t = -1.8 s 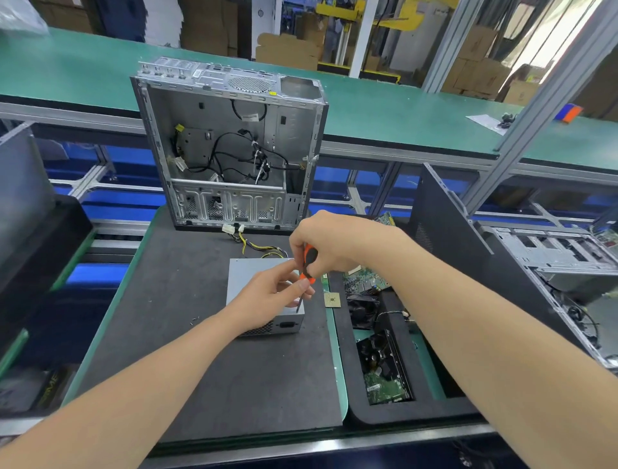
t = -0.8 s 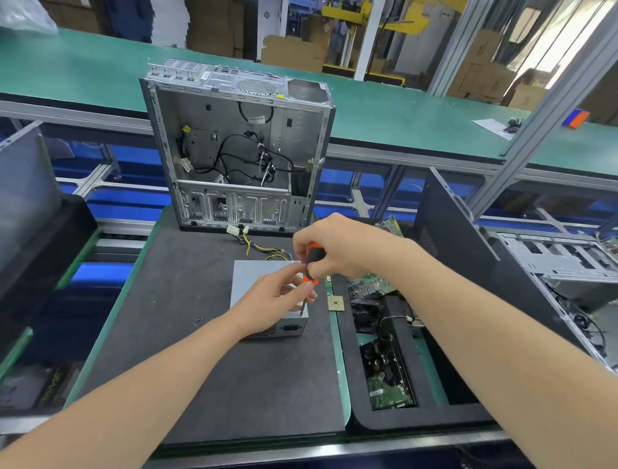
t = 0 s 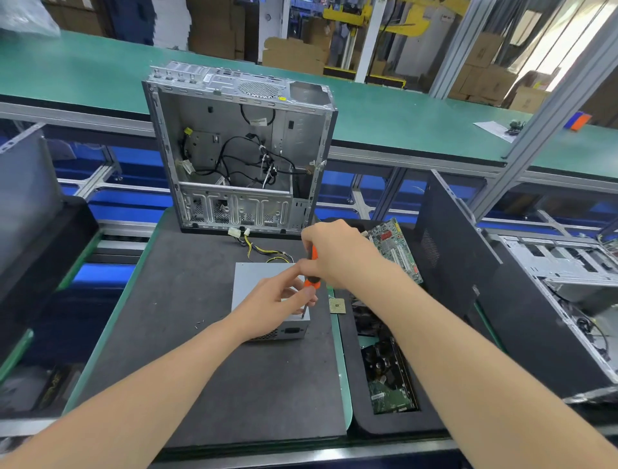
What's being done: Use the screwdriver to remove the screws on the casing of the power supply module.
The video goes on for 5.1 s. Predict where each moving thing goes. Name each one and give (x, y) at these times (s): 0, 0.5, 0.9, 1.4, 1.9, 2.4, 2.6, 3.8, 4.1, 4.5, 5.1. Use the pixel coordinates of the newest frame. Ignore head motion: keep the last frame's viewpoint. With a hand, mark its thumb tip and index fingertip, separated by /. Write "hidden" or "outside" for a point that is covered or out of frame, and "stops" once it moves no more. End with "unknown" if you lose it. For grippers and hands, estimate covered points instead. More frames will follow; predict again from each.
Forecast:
orange and black screwdriver: (312, 280) (313, 281) (314, 281) (313, 279) (311, 282) (315, 282) (318, 275) (285, 260) (312, 270) (314, 293) (324, 267)
left hand: (314, 288)/(320, 275) (319, 291)/(322, 281) (319, 290)/(324, 277) (318, 288)/(322, 280) (317, 293)/(320, 282) (305, 317)/(301, 318) (302, 307)/(300, 307) (222, 301)/(226, 291) (256, 338)/(239, 279) (249, 338)/(238, 280) (262, 288)/(250, 305)
right hand: (301, 261)/(312, 254) (314, 279)/(304, 272) (296, 235)/(331, 252) (315, 285)/(309, 274) (292, 249)/(323, 255) (317, 284)/(310, 273) (321, 274)/(316, 264) (297, 270)/(289, 277) (296, 288)/(317, 296) (292, 333)/(296, 312) (302, 290)/(325, 301)

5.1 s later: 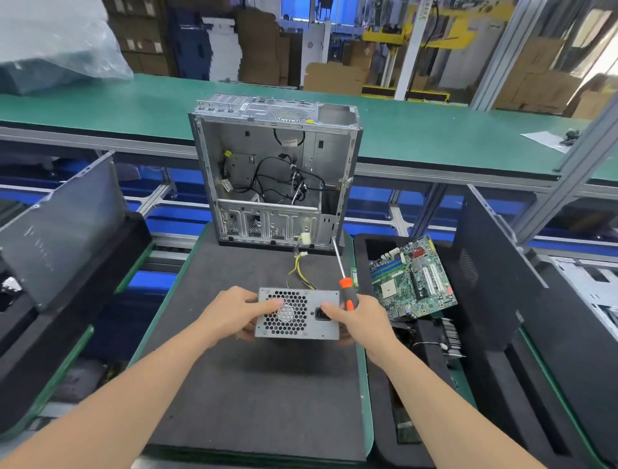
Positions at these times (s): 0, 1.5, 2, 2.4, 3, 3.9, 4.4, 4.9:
orange and black screwdriver: (346, 282) (289, 246) (282, 246) (283, 246) (270, 235) (274, 227) (267, 226) (263, 228)
gray metal power supply module: (297, 314) (303, 303) stops
left hand: (283, 300)/(272, 316) (275, 278)/(276, 267) (276, 277)/(275, 268) (276, 279)/(275, 269) (276, 277)/(274, 270) (283, 266)/(288, 265) (275, 262)/(286, 267) (271, 263)/(279, 274)
right hand: (323, 305)/(346, 317) (290, 235)/(298, 233) (280, 235)/(290, 232) (282, 234)/(291, 230) (270, 229)/(268, 222) (269, 211)/(285, 203) (266, 220)/(269, 210) (258, 203)/(262, 201)

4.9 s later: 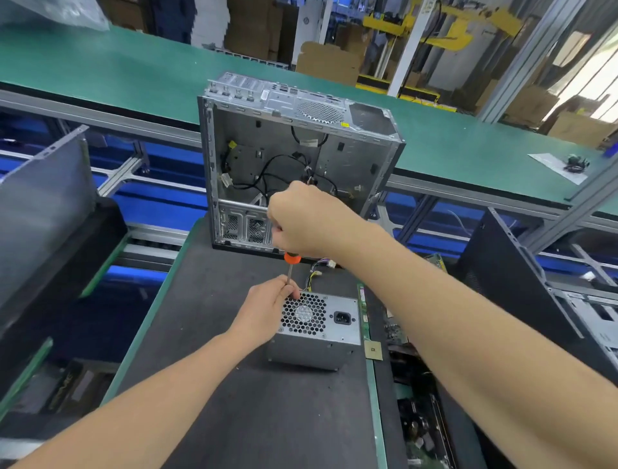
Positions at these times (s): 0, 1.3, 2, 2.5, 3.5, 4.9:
left hand: (284, 285)/(294, 301) (284, 287)/(292, 305) (281, 290)/(290, 304) (286, 288)/(293, 300) (283, 285)/(301, 285) (286, 286)/(296, 297)
right hand: (286, 224)/(295, 225) (294, 207)/(307, 210) (274, 226)/(283, 225) (278, 227)/(291, 229) (294, 245)/(301, 238) (291, 246)/(293, 228)

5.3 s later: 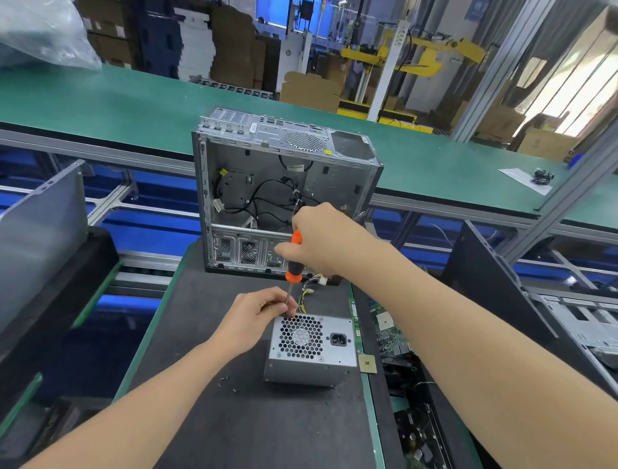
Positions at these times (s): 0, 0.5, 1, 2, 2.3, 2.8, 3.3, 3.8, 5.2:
left hand: (280, 305)/(292, 309) (280, 305)/(290, 312) (279, 303)/(293, 306) (280, 314)/(292, 304) (279, 311)/(291, 315) (278, 310)/(293, 312) (278, 314)/(285, 313) (278, 317)/(282, 315) (233, 386)/(233, 386)
right hand: (278, 245)/(309, 244) (271, 249)/(293, 238) (291, 262)/(287, 250) (288, 266)/(283, 253) (290, 259)/(289, 248) (295, 259)/(296, 247) (302, 255)/(308, 244) (299, 256)/(306, 247) (295, 264)/(304, 258)

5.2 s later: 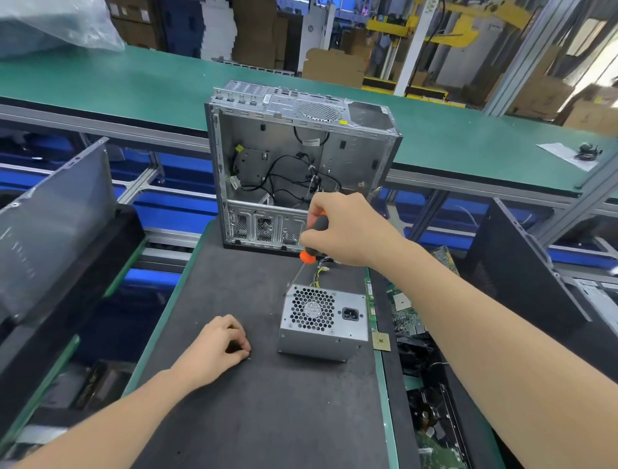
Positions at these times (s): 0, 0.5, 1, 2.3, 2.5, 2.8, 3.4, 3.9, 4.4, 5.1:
orange and black screwdriver: (308, 255) (365, 254) (362, 260) (343, 254) (347, 252) (345, 253) (345, 257) (353, 256) (350, 261) (354, 256)
left hand: (247, 355)/(247, 355) (322, 288)/(332, 275) (338, 302)/(339, 289) (335, 286)/(339, 292) (335, 291)/(338, 297) (333, 291)/(337, 296) (331, 288)/(340, 299) (334, 291)/(339, 294) stops
right hand: (305, 235)/(314, 229) (363, 230)/(374, 226) (360, 239)/(370, 235) (339, 239)/(347, 238) (339, 218)/(352, 218) (341, 221)/(352, 224) (341, 216)/(352, 214) (351, 245)/(356, 244) (358, 225)/(363, 219) (344, 216)/(360, 222)

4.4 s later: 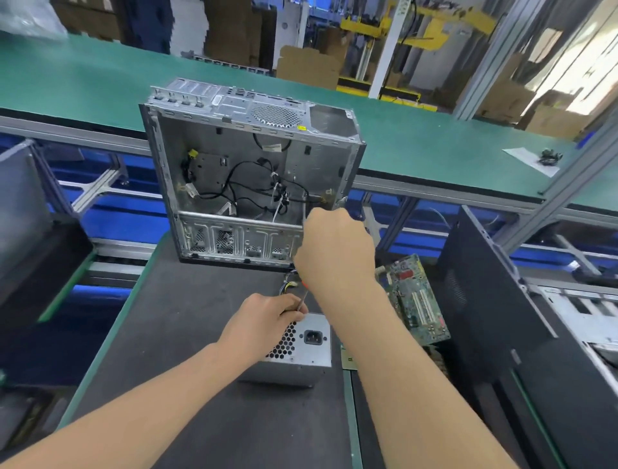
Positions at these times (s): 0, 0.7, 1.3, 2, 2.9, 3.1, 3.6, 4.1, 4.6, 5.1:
orange and black screwdriver: (306, 286) (310, 281) (303, 278) (301, 276) (301, 276) (300, 275) (306, 271) (301, 273) (302, 273) (305, 277)
left hand: (294, 310)/(302, 316) (296, 310)/(302, 311) (297, 310)/(301, 311) (297, 309)/(300, 312) (285, 312)/(292, 309) (293, 312)/(292, 314) (294, 312)/(293, 313) (295, 311)/(293, 315) (297, 311)/(307, 291) (301, 288)/(310, 285)
right hand: (316, 244)/(319, 239) (298, 235)/(317, 242) (294, 266)/(310, 262) (292, 254)/(300, 258) (299, 260)/(292, 256) (312, 263)/(289, 259) (289, 236)/(320, 237) (290, 257)/(295, 247) (293, 255)/(300, 244) (280, 232)/(325, 235)

